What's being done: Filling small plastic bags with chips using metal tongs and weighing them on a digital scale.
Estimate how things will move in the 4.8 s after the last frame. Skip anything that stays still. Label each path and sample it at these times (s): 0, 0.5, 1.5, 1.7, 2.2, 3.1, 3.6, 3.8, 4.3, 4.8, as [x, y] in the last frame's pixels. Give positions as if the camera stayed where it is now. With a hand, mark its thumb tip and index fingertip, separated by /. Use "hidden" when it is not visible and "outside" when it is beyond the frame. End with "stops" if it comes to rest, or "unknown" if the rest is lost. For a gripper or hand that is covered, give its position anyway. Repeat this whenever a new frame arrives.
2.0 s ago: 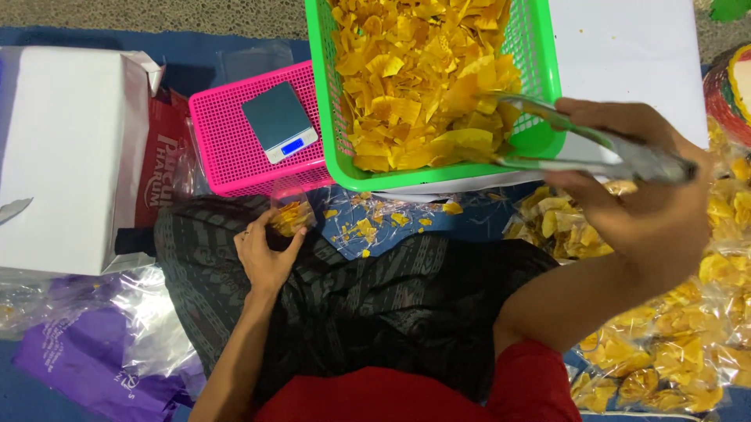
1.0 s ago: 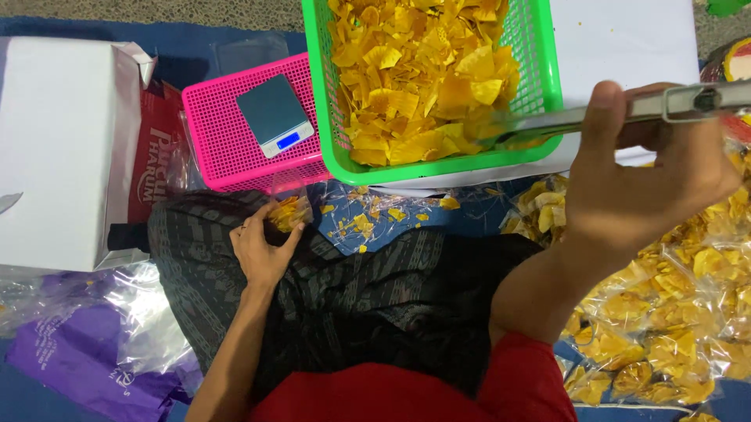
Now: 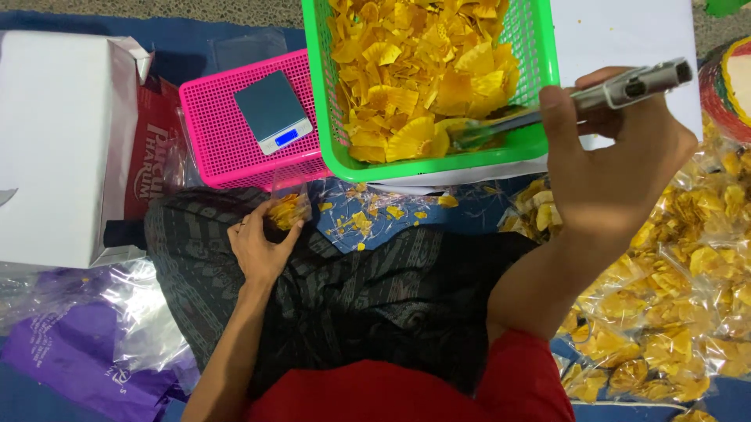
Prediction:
metal tongs with green tips: [575, 105] [614, 106] [598, 213] [559, 229] [510, 328] [496, 302] [471, 306] [451, 306] [536, 130] [523, 101]
small clear plastic bag of chips: [289, 209] [272, 212] [303, 244] [307, 246] [324, 252] [332, 252] [343, 251] [345, 248] [278, 198] [296, 204]
large yellow chip: [449, 135] [459, 106] [424, 194] [389, 204] [329, 245] [339, 243] hidden hidden hidden hidden
left hand: [299, 222]/[272, 202] [283, 228]/[251, 207] [313, 275]/[290, 213] [317, 277]/[297, 211] [316, 265]/[306, 215] [326, 265]/[320, 221] [343, 265]/[334, 222] [348, 262]/[339, 217] [311, 224]/[277, 184] [314, 230]/[286, 198]
right hand: [550, 83]/[576, 92] [643, 91]/[629, 86] outside/[705, 233] [690, 323]/[682, 249] [484, 346]/[498, 295] [489, 340]/[459, 279] [461, 339]/[425, 287] [411, 322]/[411, 284] [572, 138]/[591, 109] [540, 65]/[534, 85]

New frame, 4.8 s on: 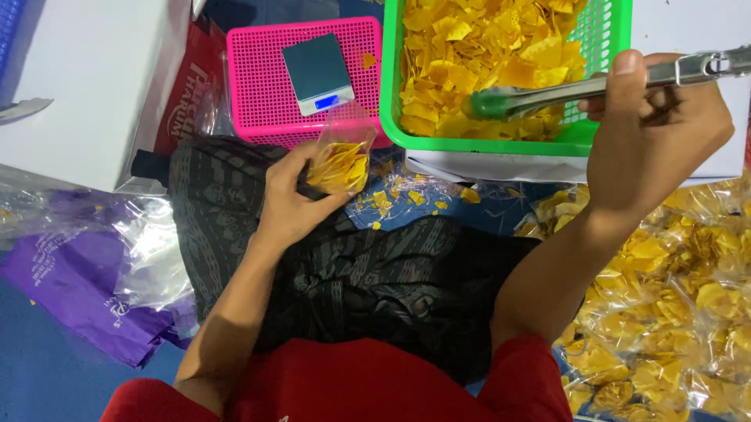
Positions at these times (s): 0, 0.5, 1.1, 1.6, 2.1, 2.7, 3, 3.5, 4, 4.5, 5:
metal tongs with green tips: [604, 86] [596, 99] [606, 106] [574, 242] [550, 265] [518, 273] [510, 291] [477, 285] [674, 168] [568, 92] [562, 88]
small clear plastic bag of chips: [340, 159] [340, 162] [349, 175] [375, 208] [378, 212] [381, 213] [380, 209] [374, 192] [325, 151] [293, 112] [303, 61]
fan-shaped yellow chip: [460, 120] [457, 121] [460, 101] [430, 207] [389, 198] hidden hidden hidden hidden hidden hidden
left hand: [352, 189]/[331, 150] [354, 189]/[333, 147] [361, 214]/[349, 165] [369, 225]/[372, 159] [374, 225]/[381, 174] [379, 232]/[386, 181] [386, 225]/[380, 175] [379, 197]/[366, 156] [358, 183]/[331, 141] [308, 127]/[296, 108] [310, 56]/[287, 48]
right hand: [635, 48]/[618, 71] [639, 75]/[629, 80] [723, 115]/[699, 95] [685, 275]/[681, 238] [556, 317]/[554, 253] [489, 302]/[484, 241] [473, 315]/[487, 271] [531, 378]/[514, 315] [675, 139]/[678, 127] [524, 103]/[575, 61] [532, 108]/[569, 66]

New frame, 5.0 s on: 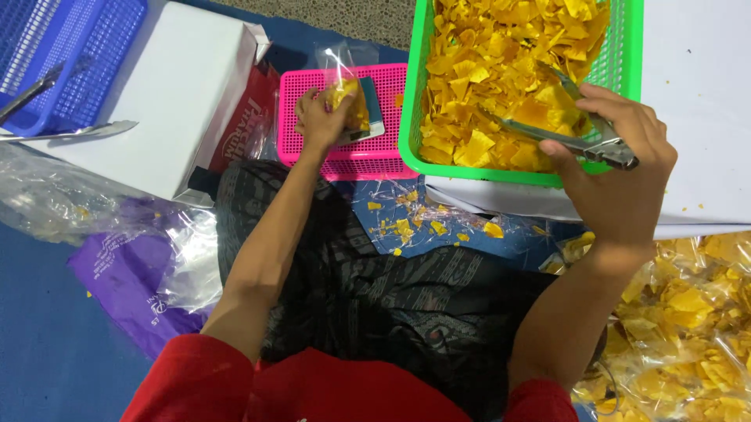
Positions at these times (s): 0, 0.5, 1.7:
metal tongs with green tips: [569, 123] [561, 135] [560, 140]
left hand: [351, 94]/[333, 87] [298, 121]/[285, 112] [285, 136]/[275, 132]
right hand: [540, 140]/[577, 104] [526, 152]/[566, 105] [519, 151]/[559, 104]

